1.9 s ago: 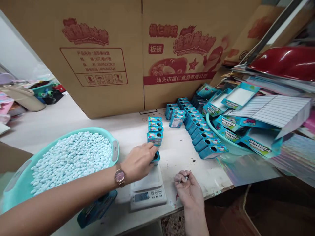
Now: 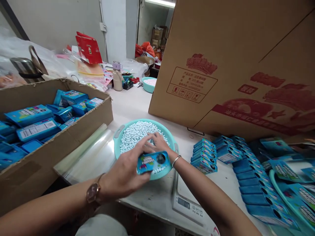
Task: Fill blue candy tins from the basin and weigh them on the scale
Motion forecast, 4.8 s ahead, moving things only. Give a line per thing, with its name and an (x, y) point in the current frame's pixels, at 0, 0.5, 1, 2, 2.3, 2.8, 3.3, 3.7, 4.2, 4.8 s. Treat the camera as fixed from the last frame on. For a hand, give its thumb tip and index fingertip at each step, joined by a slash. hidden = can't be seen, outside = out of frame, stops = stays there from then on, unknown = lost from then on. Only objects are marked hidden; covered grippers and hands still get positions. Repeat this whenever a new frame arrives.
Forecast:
blue candy tin: (153, 162) (196, 187) (204, 180) (196, 178) (196, 178) (209, 180) (208, 179) (208, 180) (206, 178) (206, 178)
handful of pale blue candies: hidden hidden hidden (159, 129) (171, 127) (236, 175) (232, 179) (237, 180) (258, 214) (251, 203)
left hand: (146, 168)/(152, 136) (187, 193)/(200, 182) (202, 186)/(203, 169) (157, 203)/(158, 190) (159, 202)/(161, 190) (213, 189)/(217, 169) (212, 186)/(215, 177) (213, 187)/(215, 175) (190, 178)/(194, 166) (202, 184)/(206, 168)
right hand: (147, 143)/(148, 134) (151, 142)/(149, 137) (153, 138)/(154, 138) (159, 122)/(159, 124) (173, 117)/(171, 121) (241, 165)/(242, 170) (246, 170)/(239, 175) (245, 171)/(241, 176) (264, 207)/(264, 212) (256, 194)/(254, 198)

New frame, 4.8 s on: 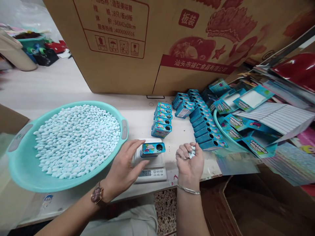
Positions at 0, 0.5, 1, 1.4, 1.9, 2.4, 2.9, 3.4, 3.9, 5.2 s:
blue candy tin: (153, 149) (157, 148) (158, 148) (154, 149) (154, 149) (160, 147) (157, 150) (157, 150) (154, 149) (160, 149)
handful of pale blue candies: (192, 153) (170, 141) (176, 135) (192, 153) (191, 158) (186, 156) (183, 159) (191, 168) (187, 164) (187, 169)
left hand: (145, 159)/(147, 141) (162, 153)/(163, 143) (161, 154)/(162, 143) (140, 155)/(141, 137) (148, 155)/(158, 144) (167, 150)/(163, 151) (169, 144)/(169, 144) (153, 141)/(158, 134) (147, 147)/(146, 150) (154, 154)/(157, 147)
right hand: (195, 143)/(195, 147) (179, 128)/(174, 134) (182, 127)/(178, 133) (194, 148)/(194, 151) (192, 154)/(192, 157) (189, 151)/(188, 155) (186, 153)/(186, 157) (195, 162)/(196, 164) (190, 159)/(191, 161) (190, 164)/(191, 164)

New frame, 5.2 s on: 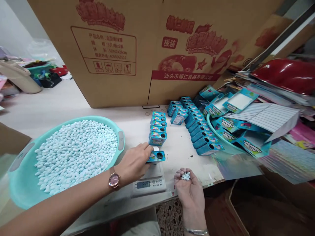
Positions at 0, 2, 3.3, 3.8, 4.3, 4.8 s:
blue candy tin: (156, 157) hidden hidden (154, 143) stops
blue candy tin: hidden hidden hidden (54, 233) outside outside
left hand: (150, 162)/(153, 155) outside unknown
right hand: (188, 170)/(189, 170) (39, 160)/(50, 145) unknown

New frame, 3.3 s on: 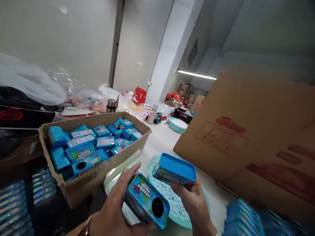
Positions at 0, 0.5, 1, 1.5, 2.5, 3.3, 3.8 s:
blue candy tin: (148, 201) outside outside (188, 230) (144, 163) (167, 177) (176, 178)
blue candy tin: (174, 170) outside (214, 229) (203, 208) (146, 151) (172, 171) (176, 170)
left hand: (146, 218)/(137, 167) outside/(181, 209) outside/(205, 228) (178, 226)/(190, 200) (152, 164)/(147, 157) (166, 183)/(174, 171) (174, 183)/(177, 168)
right hand: (172, 181)/(174, 169) outside (224, 223)/(213, 202) (204, 215)/(200, 195) (159, 169)/(158, 168) (194, 180)/(194, 174) (187, 167)/(184, 167)

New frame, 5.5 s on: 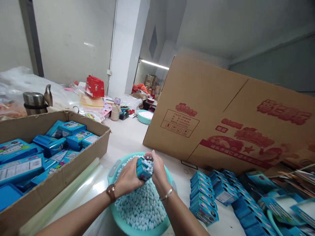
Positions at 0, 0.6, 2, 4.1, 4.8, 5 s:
right hand: (154, 148)/(147, 153) (155, 151)/(144, 155) (149, 153)/(148, 155) (146, 153)/(144, 157) (152, 152)/(150, 156) (152, 151)/(149, 155)

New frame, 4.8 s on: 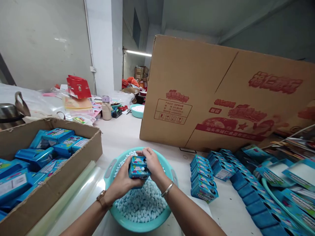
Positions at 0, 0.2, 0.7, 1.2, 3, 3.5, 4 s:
blue candy tin: (139, 172) (138, 171) (132, 176) (167, 206) (183, 230) stops
blue candy tin: (139, 161) (138, 160) (135, 162) (169, 185) (204, 213) stops
handful of pale blue candies: hidden hidden hidden hidden hidden (149, 174) (162, 172)
left hand: (143, 179)/(140, 158) (143, 178)/(139, 158) (141, 184)/(135, 159) (186, 219)/(163, 175) outside outside outside/(153, 235)
right hand: (145, 148)/(143, 153) (144, 147)/(143, 153) (152, 149)/(149, 153) (199, 187)/(193, 188) (144, 169)/(142, 170) (156, 164)/(152, 164) (166, 162)/(165, 164)

